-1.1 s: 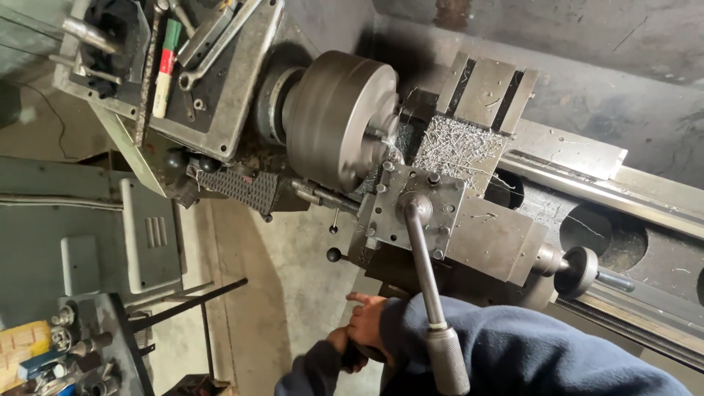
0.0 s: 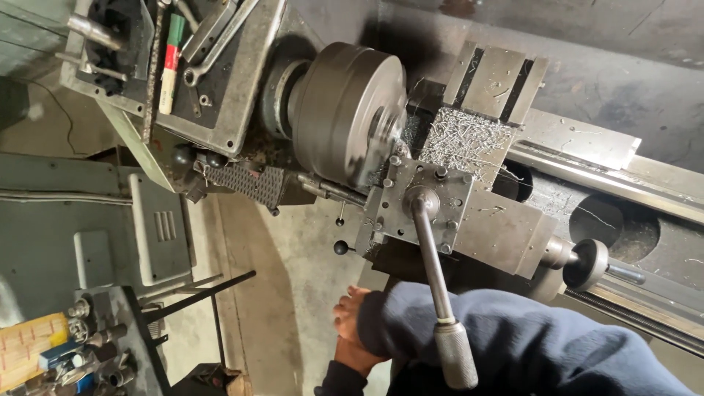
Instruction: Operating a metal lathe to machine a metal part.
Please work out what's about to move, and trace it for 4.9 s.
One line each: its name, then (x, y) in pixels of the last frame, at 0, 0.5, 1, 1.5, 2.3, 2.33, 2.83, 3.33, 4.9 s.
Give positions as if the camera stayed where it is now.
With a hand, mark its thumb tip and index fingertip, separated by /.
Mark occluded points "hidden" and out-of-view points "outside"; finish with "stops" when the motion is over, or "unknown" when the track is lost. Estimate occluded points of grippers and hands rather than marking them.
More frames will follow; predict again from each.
metal cross-slide handwheel: hidden (386, 360) (378, 356) (381, 349) (399, 361) (399, 361) (378, 363) (369, 362) (414, 383)
left hand: (395, 345)/(378, 314) (368, 341)/(380, 317) (398, 361)/(358, 332) (397, 340)/(357, 318) (362, 303)/(363, 330) (362, 303)/(362, 329) (366, 313)/(370, 313) (407, 342)/(374, 326) unknown
right hand: (394, 331)/(380, 297) (396, 355)/(365, 329) (377, 348)/(370, 323) (351, 317)/(350, 311) (382, 343)/(368, 330) (382, 343)/(367, 329) (375, 344)/(364, 328) (370, 328)/(367, 318) (366, 365)/(346, 336)

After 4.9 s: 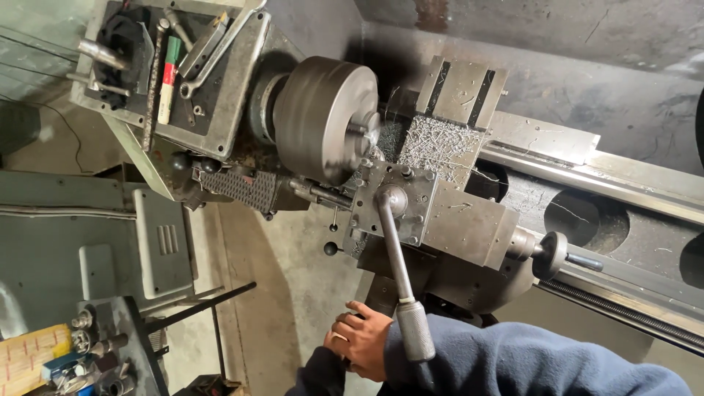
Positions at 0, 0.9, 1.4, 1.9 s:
metal cross-slide handwheel: (361, 348) (316, 318) (327, 326) (326, 318)
right hand: (354, 368)/(334, 340) (428, 345)/(432, 342) outside outside

